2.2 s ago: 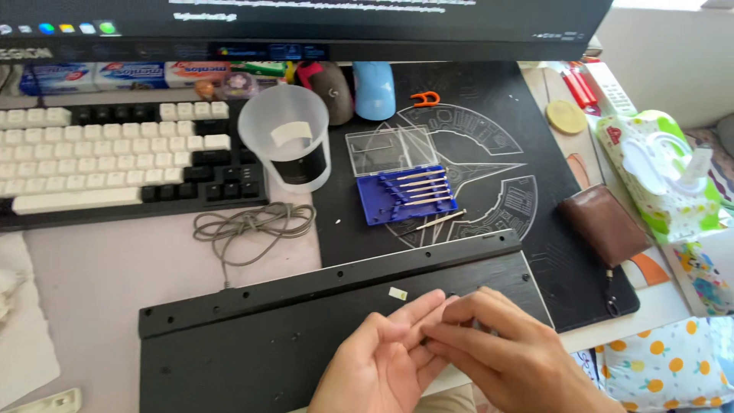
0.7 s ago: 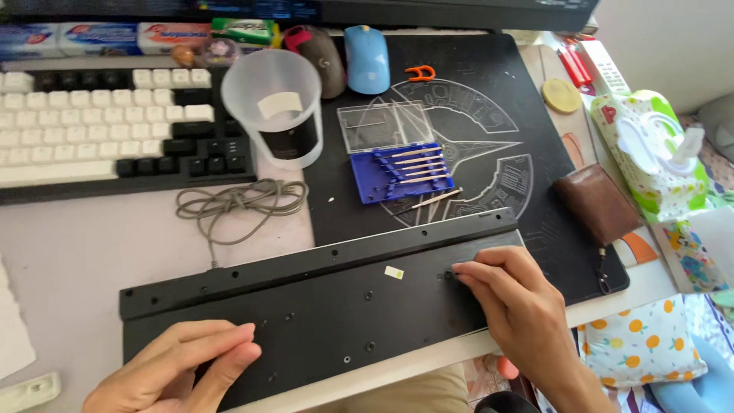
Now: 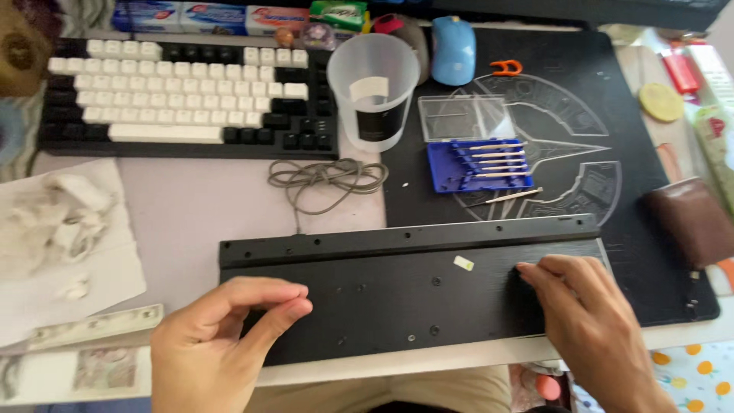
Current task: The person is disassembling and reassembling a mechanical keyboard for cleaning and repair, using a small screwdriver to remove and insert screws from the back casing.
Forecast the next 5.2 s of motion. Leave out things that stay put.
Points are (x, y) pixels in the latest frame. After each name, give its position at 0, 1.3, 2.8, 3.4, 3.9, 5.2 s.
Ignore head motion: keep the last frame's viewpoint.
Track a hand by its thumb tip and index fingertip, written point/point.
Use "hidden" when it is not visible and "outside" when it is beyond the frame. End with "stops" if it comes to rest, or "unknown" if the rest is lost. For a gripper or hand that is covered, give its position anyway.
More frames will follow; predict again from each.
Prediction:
tiny black screw: (517, 267) (518, 275) (534, 273) (527, 271) (526, 273) (518, 275)
left hand: (306, 302)/(297, 297) (334, 307)/(337, 301) (444, 296)/(449, 295) (435, 296)/(449, 288) (436, 294)/(451, 284) (420, 303)/(423, 293)
right hand: (540, 281)/(523, 268) (528, 274)/(527, 270) (541, 278)/(541, 280) (551, 284)/(533, 270) (543, 282)/(533, 267) (525, 280)/(528, 280)

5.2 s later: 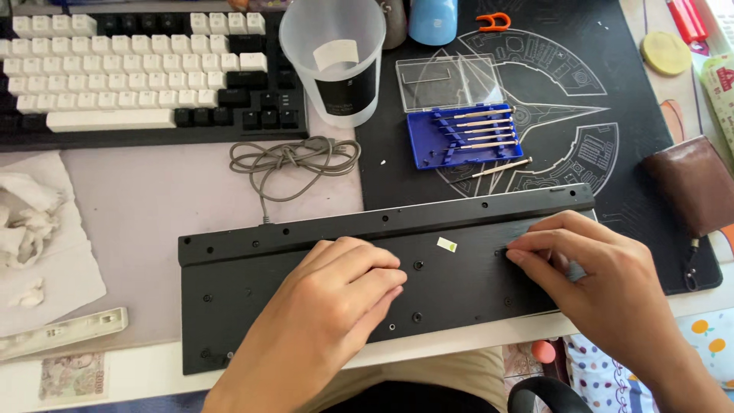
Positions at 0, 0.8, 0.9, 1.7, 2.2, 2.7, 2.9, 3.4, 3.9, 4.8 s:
left hand: (396, 291)/(399, 280) (417, 280)/(420, 255) (418, 280)/(419, 257) (406, 298)/(400, 267) (399, 297)/(395, 273) (398, 299)/(400, 270) (399, 300)/(401, 268) (401, 300)/(396, 279) (399, 301)/(385, 300) (271, 311)/(260, 310)
right hand: (513, 257)/(516, 257) (510, 257)/(516, 260) (510, 257)/(523, 266) (434, 276)/(430, 258) (426, 272)/(439, 278) (417, 257)/(435, 267) (405, 264)/(438, 269) (389, 264)/(438, 267) (454, 248)/(467, 246) (422, 272)/(425, 269)

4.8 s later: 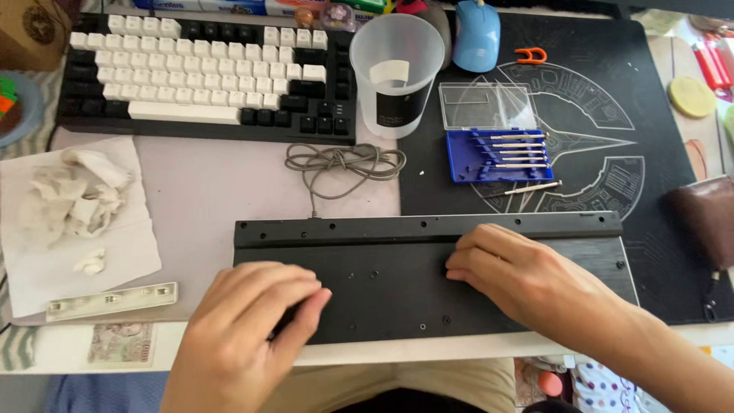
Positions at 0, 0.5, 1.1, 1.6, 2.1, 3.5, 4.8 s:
left hand: (325, 293)/(316, 292) (323, 303)/(330, 286) (313, 309)/(326, 292) (313, 309)/(327, 288) (311, 310)/(325, 289) (316, 308)/(327, 278) (313, 325)/(329, 274)
right hand: (457, 275)/(460, 273) (465, 284)/(450, 280) (455, 282)/(456, 277) (450, 278)/(458, 278) (469, 266)/(455, 276) (503, 179)/(498, 176) (493, 183)/(488, 185)

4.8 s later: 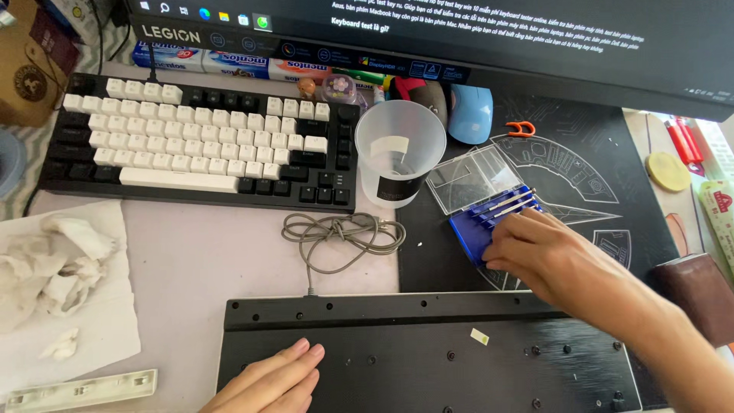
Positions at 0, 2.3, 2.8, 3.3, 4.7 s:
left hand: outside/(325, 362) outside unknown
right hand: (494, 266)/(488, 266) (494, 280)/(496, 275) outside (525, 284)/(515, 272) (521, 259)/(519, 260)

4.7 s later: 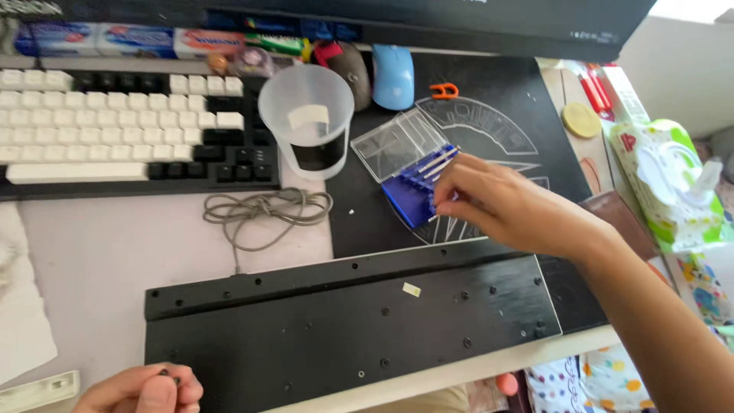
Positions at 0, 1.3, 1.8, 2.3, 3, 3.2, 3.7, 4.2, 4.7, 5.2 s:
tiny black screw: hidden (106, 339) (153, 336) (170, 333) (172, 336) hidden hidden hidden (125, 365) (138, 359)
right hand: (442, 209)/(443, 211) (496, 367)/(475, 350) (484, 356)/(480, 349) (485, 358)/(483, 365) (453, 356)/(490, 359) (428, 378)/(468, 370) outside outside/(313, 393) (290, 403)/outside (289, 402)/(308, 402)

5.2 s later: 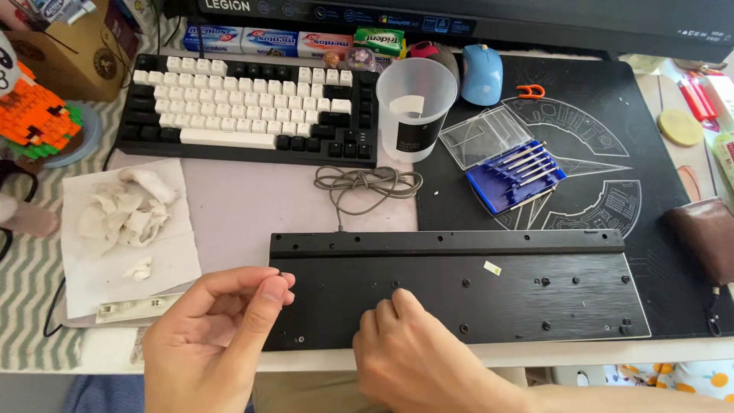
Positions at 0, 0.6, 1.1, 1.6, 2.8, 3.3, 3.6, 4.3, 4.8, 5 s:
tiny black screw: (281, 273) (279, 275) (281, 270) (318, 285) hidden hidden hidden hidden hidden hidden
left hand: (278, 284)/(276, 280) (277, 284)/(276, 283) (279, 284)/(278, 275) (319, 293)/(318, 288) (339, 335)/(337, 322) (369, 348)/(362, 327) (370, 335)/(369, 329) (372, 329)/(372, 331) (372, 334)/(365, 339) (373, 334)/(369, 338)
right hand: (374, 349)/(389, 354) (392, 323)/(397, 345) (353, 342)/(399, 343) (353, 350)/(400, 336) (467, 334)/(460, 325) (481, 343)/(468, 332) (469, 327)/(490, 352) (463, 323)/(483, 328) (554, 200)/(545, 202) (536, 210)/(532, 210)

